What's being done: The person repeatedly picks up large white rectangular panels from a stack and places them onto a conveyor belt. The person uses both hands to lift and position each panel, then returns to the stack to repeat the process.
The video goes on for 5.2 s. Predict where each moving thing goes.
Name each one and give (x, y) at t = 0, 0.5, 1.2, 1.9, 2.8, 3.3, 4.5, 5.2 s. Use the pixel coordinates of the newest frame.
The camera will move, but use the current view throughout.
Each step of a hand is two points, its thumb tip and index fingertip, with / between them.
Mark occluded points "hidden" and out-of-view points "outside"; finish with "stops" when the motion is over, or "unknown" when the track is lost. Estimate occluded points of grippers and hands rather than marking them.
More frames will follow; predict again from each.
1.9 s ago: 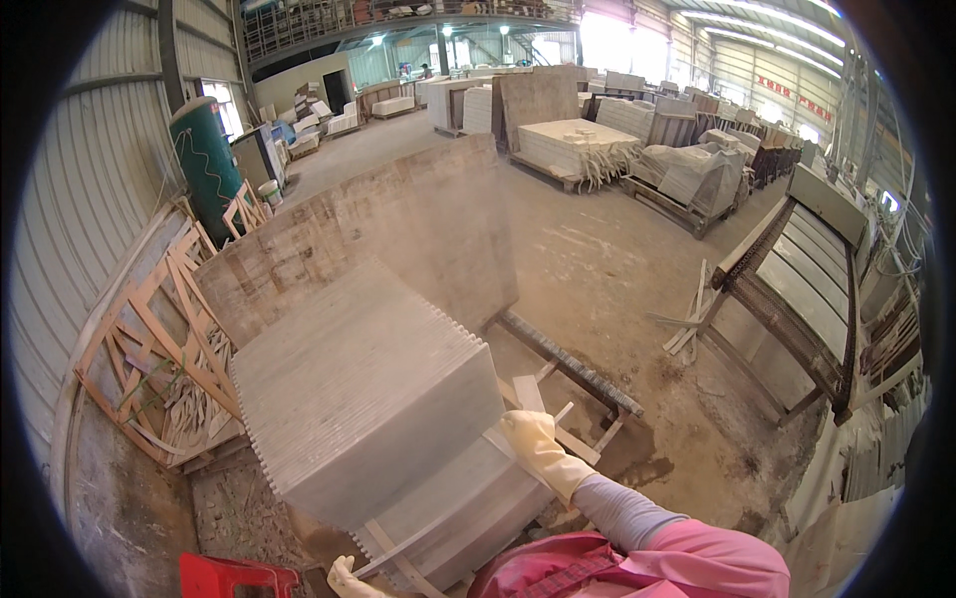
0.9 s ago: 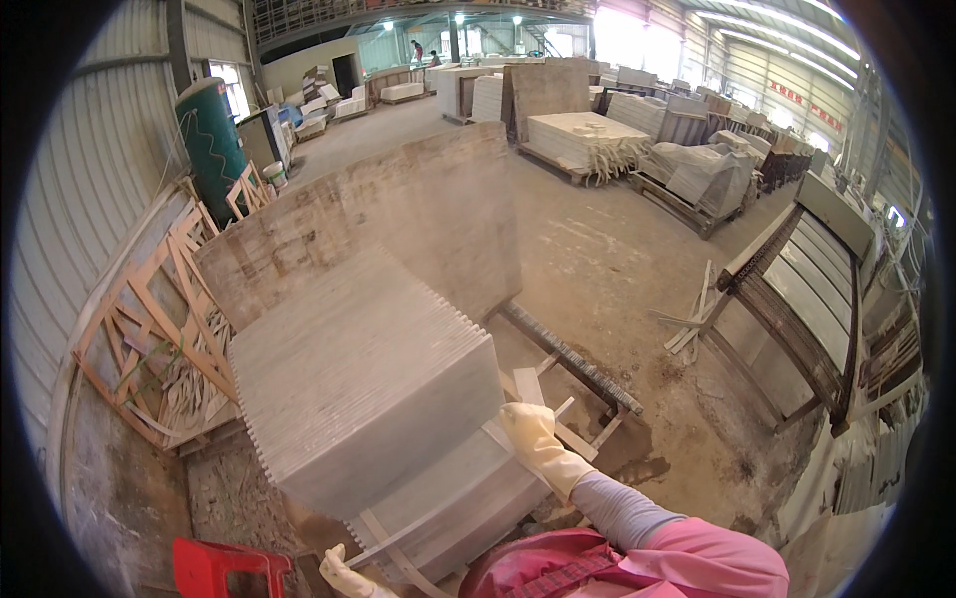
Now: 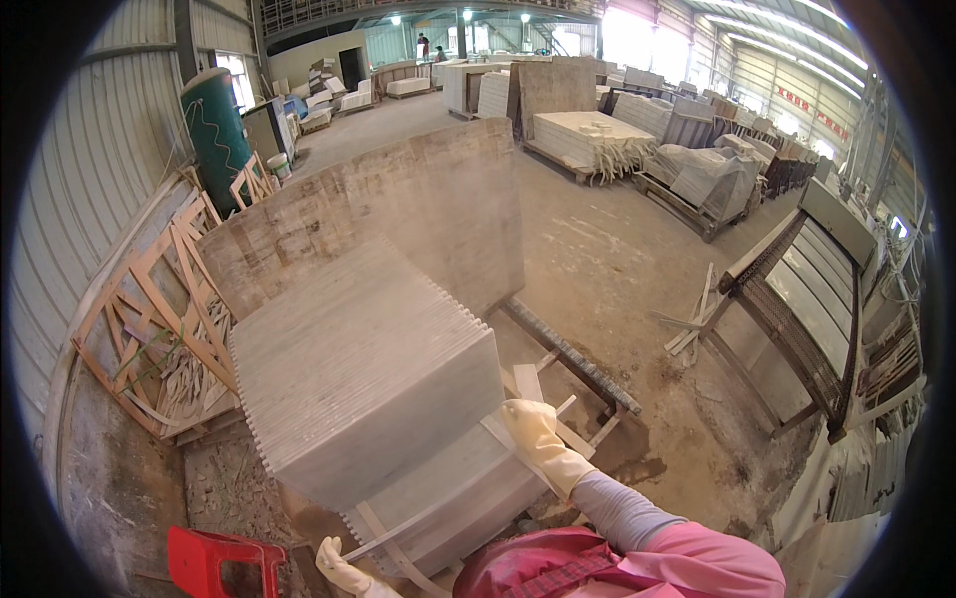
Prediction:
large white marble panel: (442, 505) (449, 502) (474, 480) (672, 466) (826, 373) (832, 316) (810, 320) (811, 325)
left hand: (329, 549)/(334, 542) (328, 550)/(339, 546) (328, 561)/(338, 561) (453, 481)/(452, 482) (729, 335)/(728, 333) (749, 295)/(748, 292) (756, 278)/(748, 285) (707, 311)/(703, 322)
right hand: (507, 408)/(507, 411) (519, 407)/(521, 398) (572, 398)/(555, 414) (734, 452)/(721, 464) (843, 498)/(832, 496) (856, 435)/(847, 432) (850, 391)/(841, 393) (842, 407)/(841, 407)

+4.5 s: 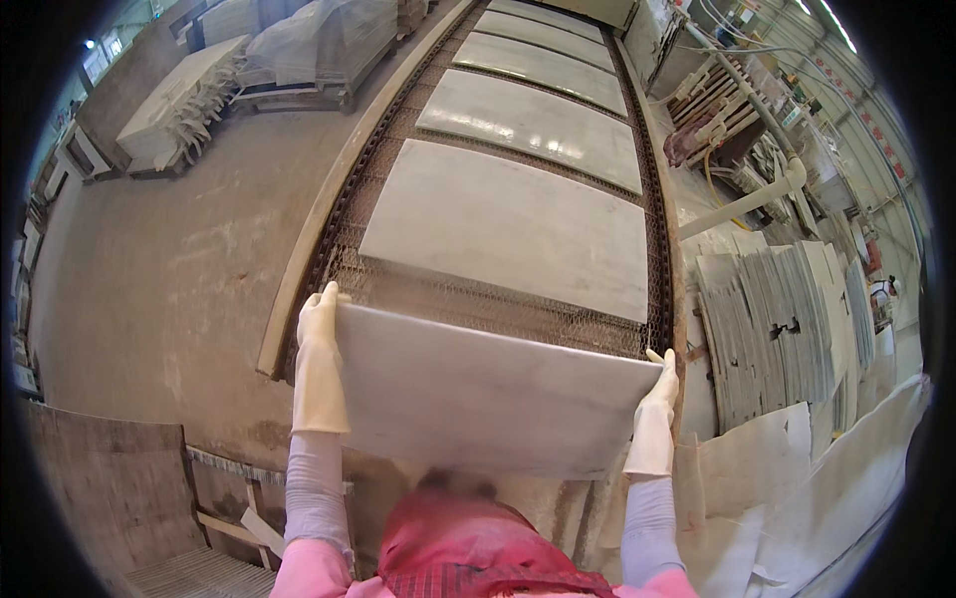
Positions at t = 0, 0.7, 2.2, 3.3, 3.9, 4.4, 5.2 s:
large white marble panel: (485, 396) (492, 421) (493, 398) (467, 408) stops
left hand: (336, 285)/(336, 296) (295, 418)/(309, 414) (293, 400)/(308, 384) (340, 519)/(363, 525) outside outside outside
right hand: (672, 351)/(651, 351) (656, 405)/(656, 393) (618, 436)/(608, 438) (554, 435)/(546, 444) (545, 455)/(539, 462) (464, 548)/(468, 544) (404, 585)/(408, 581)

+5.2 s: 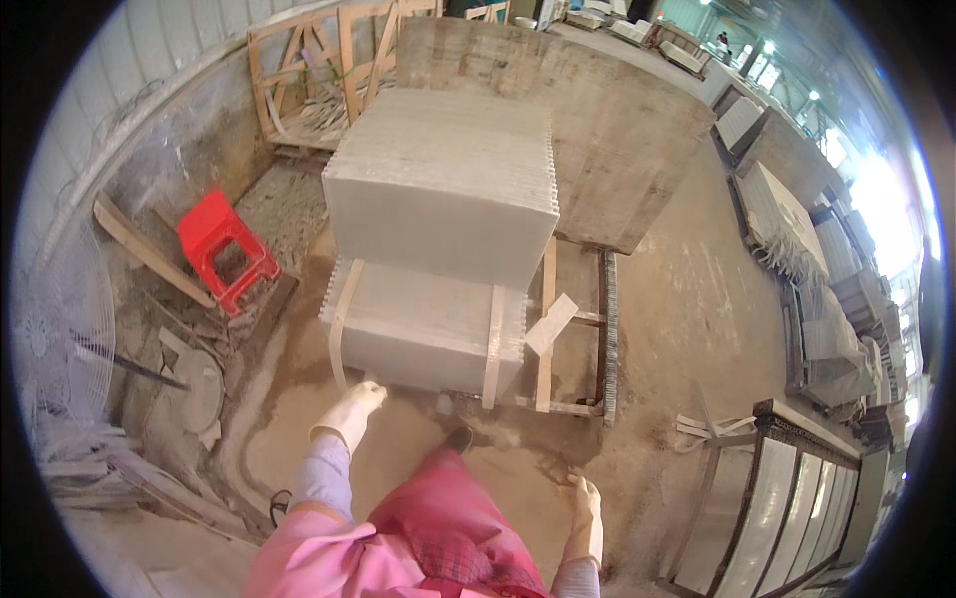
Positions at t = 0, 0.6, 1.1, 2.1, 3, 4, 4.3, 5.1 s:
large white marble panel: (436, 236) (436, 236) (433, 247) (424, 276) (427, 331) (445, 360) stops
left hand: (380, 388)/(377, 394) (337, 234)/(332, 240) (333, 180)/(320, 185) (308, 209)/(312, 209) (292, 284)/(294, 288) (318, 277)/(321, 280) (316, 275)/(319, 280) (294, 282)/(299, 288)
right hand: (578, 477)/(568, 478) (572, 387)/(562, 396) (574, 234)/(579, 243) (557, 296)/(544, 299) (574, 331)/(560, 334) (558, 332)/(551, 346) stops

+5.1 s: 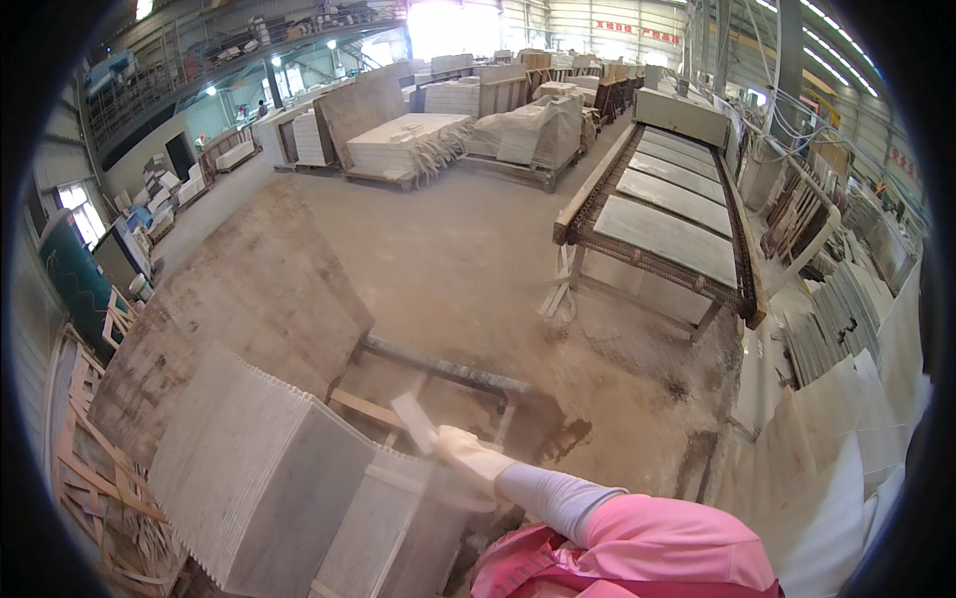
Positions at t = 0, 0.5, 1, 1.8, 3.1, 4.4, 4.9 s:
large white marble panel: (430, 538) (427, 535) (424, 534) (425, 529) (424, 531) (426, 535) (449, 513)
left hand: outside outside outside outside outside (328, 597)/(336, 597) (330, 579)/(338, 580)
right hand: (429, 432)/(438, 438) (427, 434)/(437, 437) (426, 433)/(434, 438) (425, 432)/(432, 434) (427, 433)/(431, 435) (426, 432)/(423, 447) (476, 416)/(477, 433)

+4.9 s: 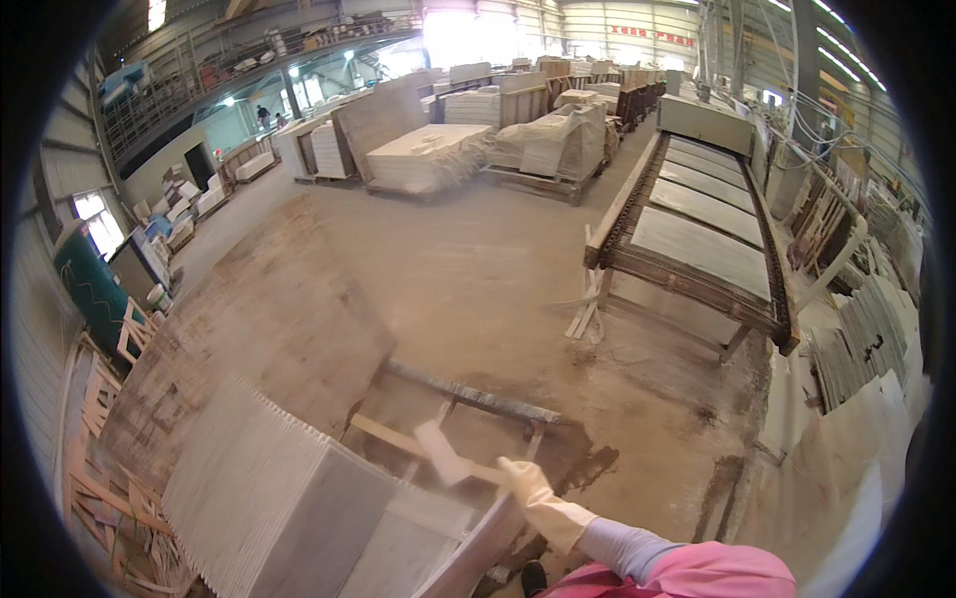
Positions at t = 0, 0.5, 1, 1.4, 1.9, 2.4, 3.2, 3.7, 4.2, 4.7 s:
large white marble panel: (471, 553) (595, 487) (707, 380) (710, 331) (698, 296) (696, 295) (686, 307) (679, 317) stops
left hand: outside (410, 511)/(414, 513) (588, 333)/(588, 337) (620, 279)/(619, 280) (606, 259)/(606, 259) (609, 260)/(609, 261) (602, 247)/(605, 254) (598, 305)/(588, 318) (587, 304)/(577, 323) (589, 296)/(577, 320)
right hand: (503, 460)/(502, 475) (703, 408)/(692, 425) (801, 387)/(787, 399) (807, 369)/(792, 376) (790, 322)/(777, 328) (786, 312)/(777, 319) (770, 311)/(760, 322) (767, 314)/(761, 328) (785, 359)/(776, 373) (766, 351)/(750, 366)

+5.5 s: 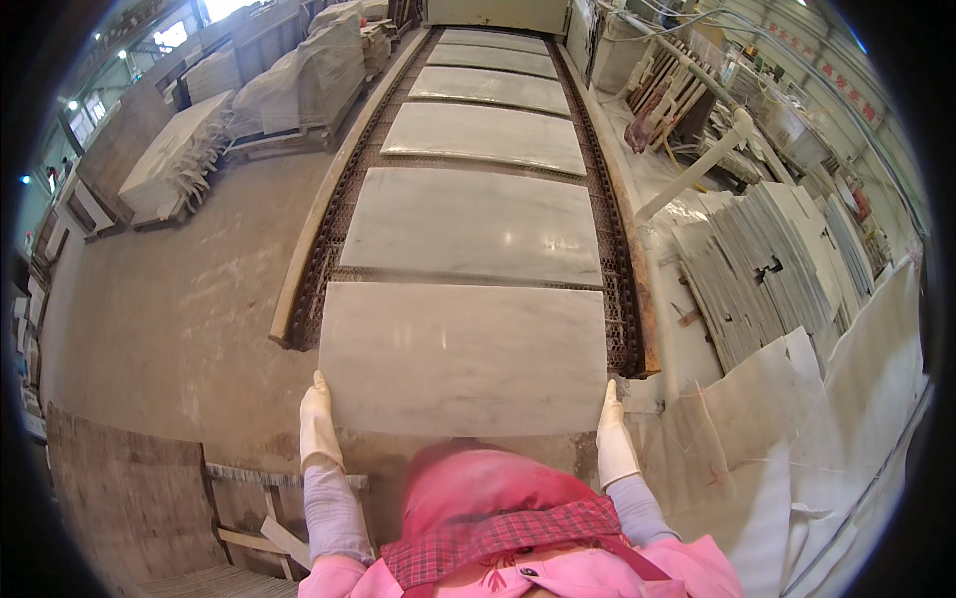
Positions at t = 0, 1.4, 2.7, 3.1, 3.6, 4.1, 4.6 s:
large white marble panel: (463, 359) (463, 360) (467, 349) (465, 349) (466, 346) (466, 346) (466, 337)
left hand: (315, 370)/(321, 391) (316, 368)/(320, 390) (314, 354)/(318, 378) (317, 353)/(320, 379) (318, 350)/(322, 374) (319, 348)/(322, 373) (316, 343)/(318, 368)

